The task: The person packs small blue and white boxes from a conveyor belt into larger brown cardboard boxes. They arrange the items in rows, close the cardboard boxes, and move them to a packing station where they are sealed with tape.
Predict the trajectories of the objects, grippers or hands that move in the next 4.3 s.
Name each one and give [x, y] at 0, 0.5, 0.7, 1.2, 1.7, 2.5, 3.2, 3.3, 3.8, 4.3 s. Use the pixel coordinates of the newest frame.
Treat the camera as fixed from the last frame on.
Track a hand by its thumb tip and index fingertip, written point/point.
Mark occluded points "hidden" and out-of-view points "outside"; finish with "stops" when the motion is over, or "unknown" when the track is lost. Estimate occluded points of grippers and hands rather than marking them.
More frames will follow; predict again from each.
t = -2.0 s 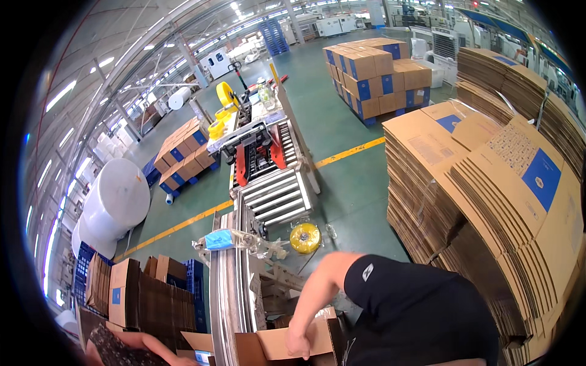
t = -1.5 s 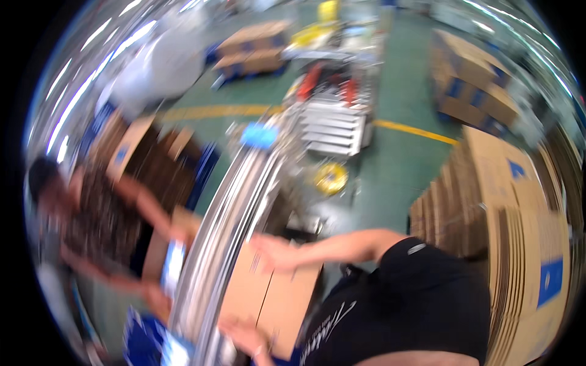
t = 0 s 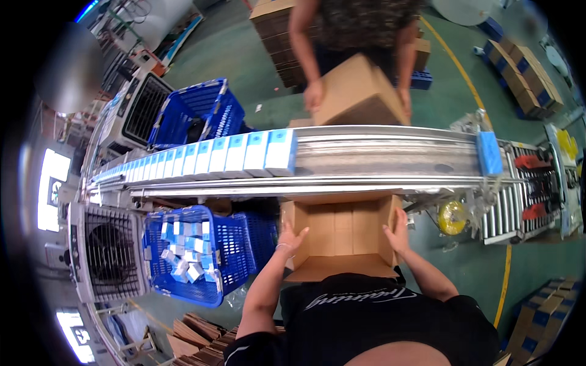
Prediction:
row of five blue and white boxes: [238, 154] [260, 155] [281, 152] [340, 186] [343, 250] [341, 243] stops
row of five blue and white boxes: [163, 165] [163, 165] [163, 165] [163, 165] [163, 165] [267, 152] [346, 224] [344, 218] stops
row of five blue and white boxes: hidden hidden hidden hidden hidden [201, 155] [201, 155] [201, 155] [201, 155] [246, 158]
left hand: [305, 228]/[287, 217] [230, 157]/[214, 162] [253, 152]/[231, 153] [299, 204]/[270, 186] [317, 253]/[314, 252] [242, 154]/[224, 155] [321, 236]/[298, 222] [328, 225]/[305, 218] [336, 223]/[332, 222] [225, 158]/[206, 159]
right hand: [386, 226]/[398, 209] [367, 165]/[371, 160] [364, 164]/[371, 157] [390, 197]/[416, 167] [372, 255]/[374, 255] [353, 160]/[363, 149] [378, 234]/[399, 225] [363, 228]/[386, 214] [366, 246]/[368, 227] [333, 164]/[335, 154]

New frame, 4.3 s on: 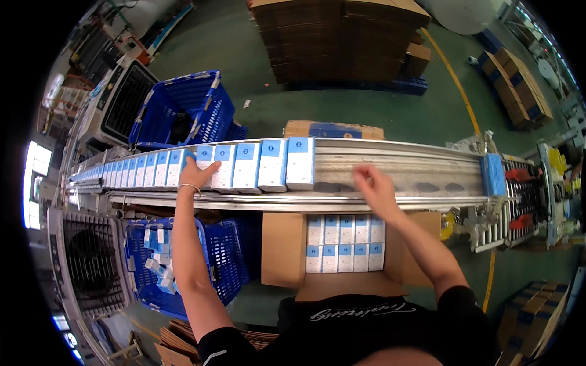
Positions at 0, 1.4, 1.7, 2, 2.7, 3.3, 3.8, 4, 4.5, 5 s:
row of five blue and white boxes: [246, 166] [349, 263] [346, 267] [346, 267] hidden hidden hidden hidden hidden hidden
row of five blue and white boxes: [151, 170] [151, 170] [201, 164] [220, 164] [368, 255] [347, 232] stops
row of five blue and white boxes: hidden hidden hidden hidden [159, 167] [159, 167] [178, 166] [206, 166] [345, 159] [351, 270]
left hand: [221, 164]/[197, 163] [251, 198]/[246, 199] [187, 163]/[166, 169] [197, 167]/[182, 162] [326, 268]/[301, 249] [327, 249]/[326, 235] [174, 165]/[158, 172] [181, 168]/[167, 170] [303, 172]/[278, 158] [325, 258]/[311, 250]
right hand: [353, 182]/[353, 169] [376, 260]/[382, 249] [369, 187]/[371, 183] [353, 184]/[358, 178] [396, 264]/[418, 246] [372, 250]/[373, 227] [352, 184]/[353, 180] [347, 185]/[351, 181] [390, 172]/[410, 153] [393, 279]/[401, 271]

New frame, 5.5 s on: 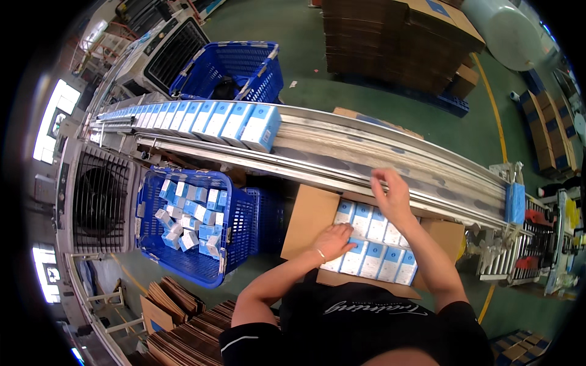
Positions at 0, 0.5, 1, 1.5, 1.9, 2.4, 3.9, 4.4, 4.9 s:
brown cardboard box: [371, 245] [371, 245] [371, 245] [371, 245] [372, 244] [369, 244] [491, 302] [516, 247] [536, 236]
row of five blue and white boxes: [205, 120] [242, 124] [339, 137] [393, 235] [378, 225] hidden hidden hidden hidden
left hand: [356, 245]/[351, 230] [211, 120]/[201, 123] [310, 130]/[280, 121] [352, 240]/[333, 215] [328, 210]/[315, 202] [343, 256]/[348, 244] [475, 273]/[469, 273] [502, 247]/[498, 247] [518, 232]/[514, 228]
right hand: [374, 181]/[376, 173] [367, 173]/[370, 173] [374, 145]/[396, 143] [417, 257]/[441, 237] [411, 238]/[425, 224] [379, 261]/[396, 238] [508, 308]/[500, 314] [520, 251]/[526, 242] [527, 262]/[529, 257]

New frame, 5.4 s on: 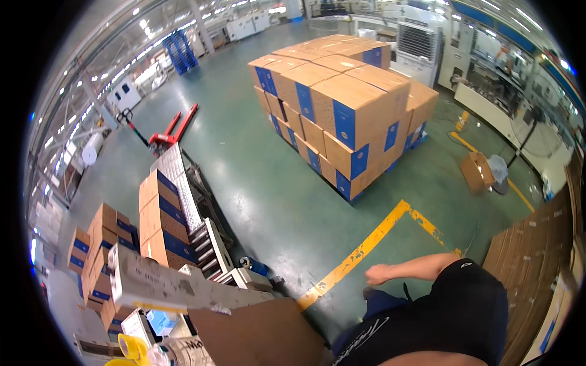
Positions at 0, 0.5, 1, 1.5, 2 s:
taped brown and blue carton: [157, 188] [157, 188] [157, 188] [152, 194] [144, 179]
taped brown and blue carton: [161, 218] [161, 218] [161, 218] [153, 222] [162, 187]
left hand: [331, 317]/[329, 320] [285, 269]/[288, 274] [198, 247]/[200, 253] [168, 215]/[153, 219] [169, 196]/[171, 205]
right hand: [370, 284]/[371, 279] [271, 224]/[274, 222] [225, 167]/[230, 165] [154, 175]/[161, 177] [145, 168]/[151, 171]

